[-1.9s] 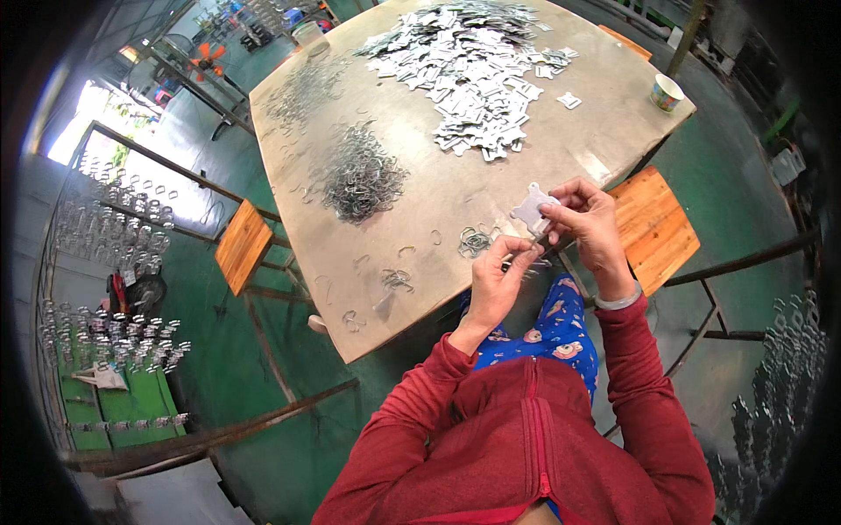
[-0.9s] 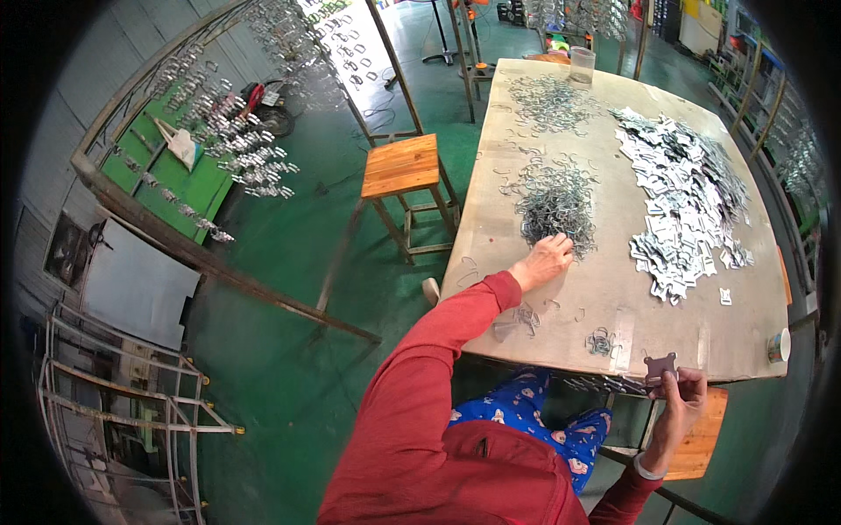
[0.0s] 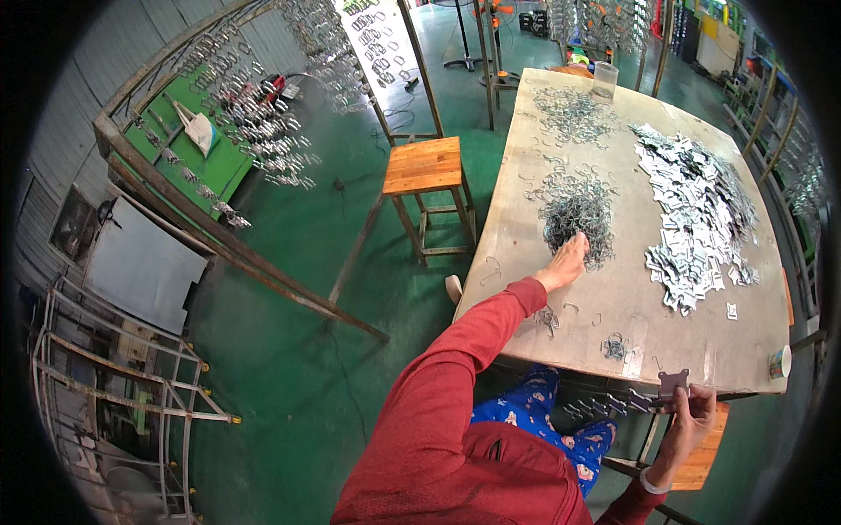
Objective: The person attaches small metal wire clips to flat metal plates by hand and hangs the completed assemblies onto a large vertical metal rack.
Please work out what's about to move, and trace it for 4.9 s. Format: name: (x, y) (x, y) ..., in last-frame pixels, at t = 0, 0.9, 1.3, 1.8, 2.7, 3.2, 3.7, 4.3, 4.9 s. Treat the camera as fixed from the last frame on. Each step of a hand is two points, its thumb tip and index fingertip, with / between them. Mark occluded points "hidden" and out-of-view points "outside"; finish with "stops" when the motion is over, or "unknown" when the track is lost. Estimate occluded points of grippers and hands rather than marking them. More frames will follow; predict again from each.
long chain of metal plates and hooks: (650, 396) (640, 405) (666, 431) hidden hidden hidden hidden hidden hidden
left hand: (581, 251)/(583, 246) (658, 383)/(658, 386) (682, 412)/(686, 407) (704, 452)/(709, 452) (623, 394)/(626, 396) (629, 391)/(631, 393) (626, 403)/(629, 404) (586, 267)/(582, 265) (603, 242)/(602, 239)
right hand: (684, 388)/(690, 392) (653, 413)/(659, 403) (671, 427)/(686, 417) unknown

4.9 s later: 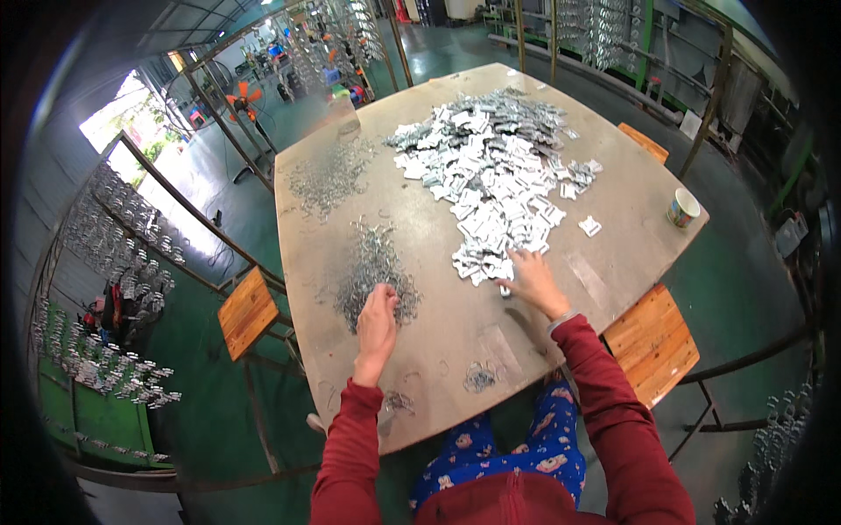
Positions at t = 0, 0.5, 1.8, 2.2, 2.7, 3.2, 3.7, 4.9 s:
flat metal plate: hidden (510, 318) (517, 389) (512, 388) (502, 414) (522, 412) (534, 401) (528, 423)
flat metal plate: hidden hidden (526, 333) (526, 333) (527, 329) (521, 371) (533, 382) (535, 412)
left hand: (396, 299)/(394, 297) (427, 319)/(428, 313) (497, 380)/(500, 378) (497, 380)/(497, 377) (499, 398)/(497, 397) (523, 397)/(519, 394) (489, 366)/(487, 354) (528, 391)/(531, 385)
right hand: (504, 279)/(510, 252) (512, 311)/(514, 306) (510, 396)/(518, 379) (519, 390)/(521, 372) (538, 324)/(531, 319) (531, 368)/(535, 362) (543, 381)/(552, 377) (544, 408)/(551, 404)

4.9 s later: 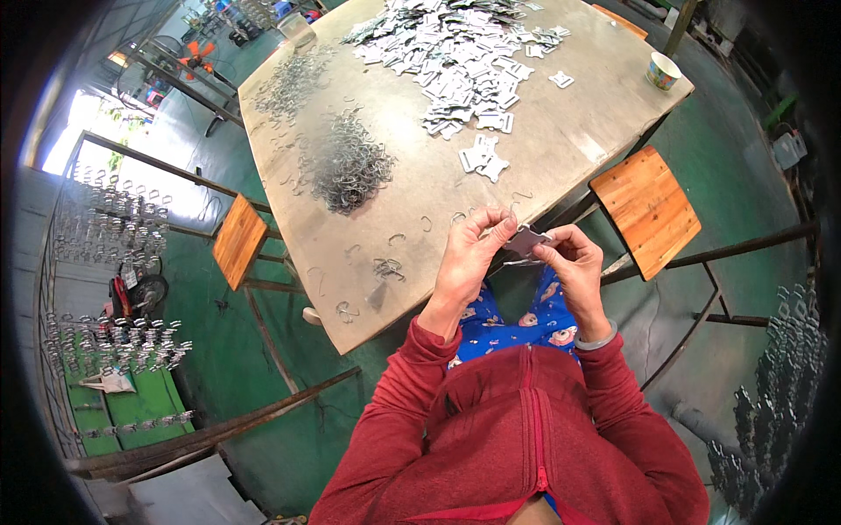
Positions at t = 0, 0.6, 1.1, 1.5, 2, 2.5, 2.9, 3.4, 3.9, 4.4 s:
flat metal plate: (524, 243) (517, 254) (519, 244) (515, 243) (510, 243) (518, 241) (516, 250) (524, 268) (527, 251) hidden
flat metal plate: (493, 167) (490, 166) (512, 154) (516, 200) (510, 216) (517, 212) (527, 226) (531, 249) (530, 236) (518, 268)
flat metal plate: (485, 146) (485, 146) (485, 146) (485, 146) (485, 146) (485, 146) (485, 146) (485, 146) (485, 146) (505, 159)
left hand: (514, 222)/(517, 219) (506, 249)/(507, 245) (508, 242)/(509, 238) (523, 243)/(521, 239) (477, 233)/(465, 211) (390, 195)/(388, 192) (459, 204)/(464, 198) (515, 227)/(522, 227) (518, 224)/(522, 224) (524, 267)/(524, 260)
right hand: (537, 247)/(544, 242) (507, 173)/(488, 153) (524, 160)/(523, 161) (530, 208)/(531, 199) (534, 227)/(542, 222) (535, 227)/(543, 220) (545, 235)/(552, 231) (544, 256)/(549, 249) (546, 249)/(549, 242) (505, 162)/(511, 153)

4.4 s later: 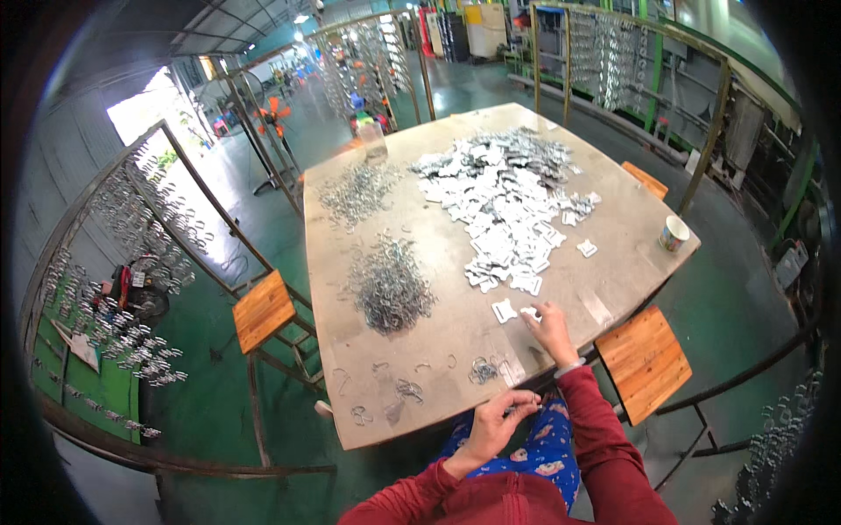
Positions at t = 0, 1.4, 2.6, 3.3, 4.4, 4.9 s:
flat metal plate: (530, 314) (536, 409) (534, 380) (533, 385) (530, 395) (520, 390)
left hand: (530, 405)/(531, 399) (536, 423)/(532, 417) (449, 301)/(450, 298) (521, 375)/(525, 376) (520, 412)/(517, 406) (512, 400)/(509, 395)
right hand: (528, 315)/(534, 307) (554, 402)/(556, 395) (547, 391)/(550, 384) (542, 397)/(546, 389) (509, 315)/(517, 299) (501, 318)/(515, 298)

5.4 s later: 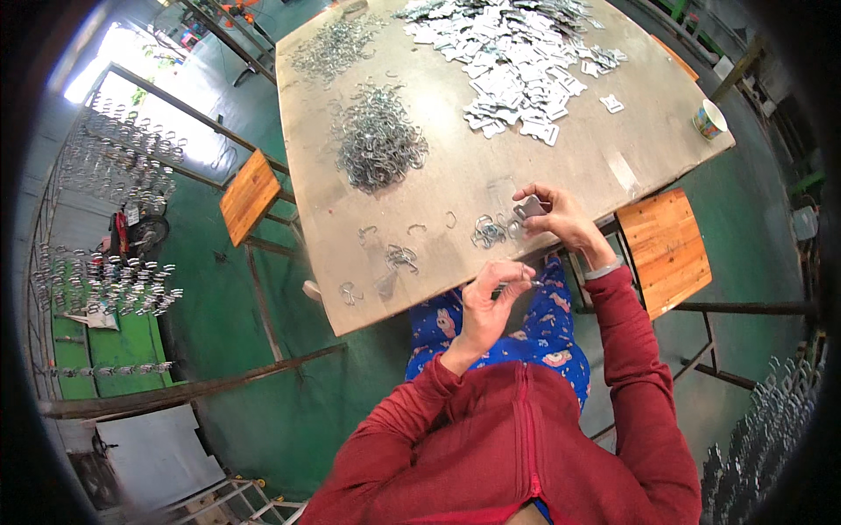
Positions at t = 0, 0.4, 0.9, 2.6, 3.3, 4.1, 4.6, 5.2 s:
flat metal plate: (530, 210) (545, 244) (531, 247) (540, 281) (537, 267) (545, 281) hidden hidden
flat metal plate: (540, 131) (540, 131) (540, 131) (540, 131) (540, 131) (538, 138) (533, 231) (535, 234)
left hand: (525, 285)/(521, 275) (529, 279)/(527, 273) (527, 280)/(525, 274) (530, 264)/(534, 260) (529, 258)/(533, 251) (532, 286)/(534, 278) (529, 271)/(532, 265) (534, 276)/(535, 272)
right hand: (525, 225)/(516, 197) (553, 261)/(538, 223) (548, 244)/(548, 231) (550, 279)/(554, 280) (545, 274)/(548, 274) (541, 134)/(538, 126) (544, 237)/(548, 225) (546, 240)/(555, 234)

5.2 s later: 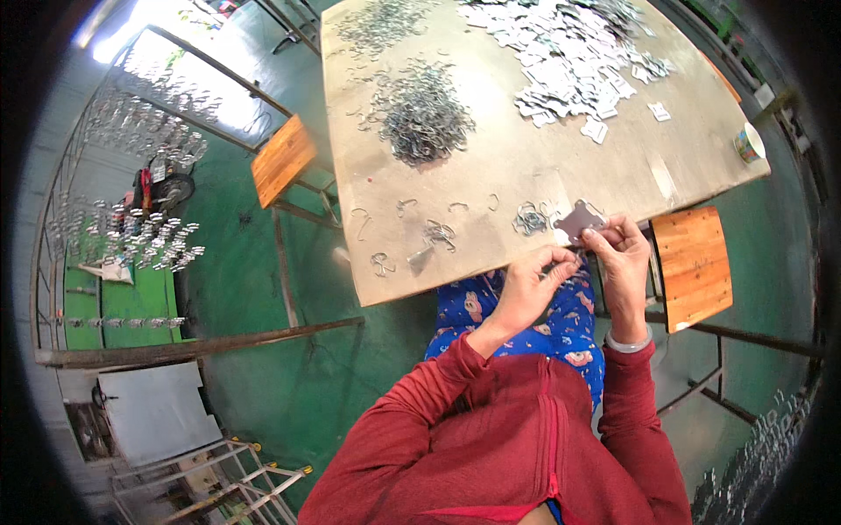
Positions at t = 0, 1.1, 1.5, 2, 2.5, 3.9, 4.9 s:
flat metal plate: (580, 223) (573, 237) (573, 234) (590, 257) (599, 265) (601, 281) hidden
flat metal plate: (594, 130) (594, 130) (594, 130) (594, 130) (594, 130) (607, 128) (585, 226)
left hand: (572, 265)/(573, 262) (559, 268)/(556, 254) (448, 143)/(440, 147) (503, 163)/(499, 163) (582, 250)/(586, 243) (591, 280)/(595, 273) (569, 266)/(573, 251)
right hand: (588, 231)/(598, 225) (586, 247)/(596, 246) (587, 241)/(601, 237) (602, 258)/(613, 262) (597, 276)/(608, 272) (612, 127)/(611, 119) (601, 220)/(599, 211)

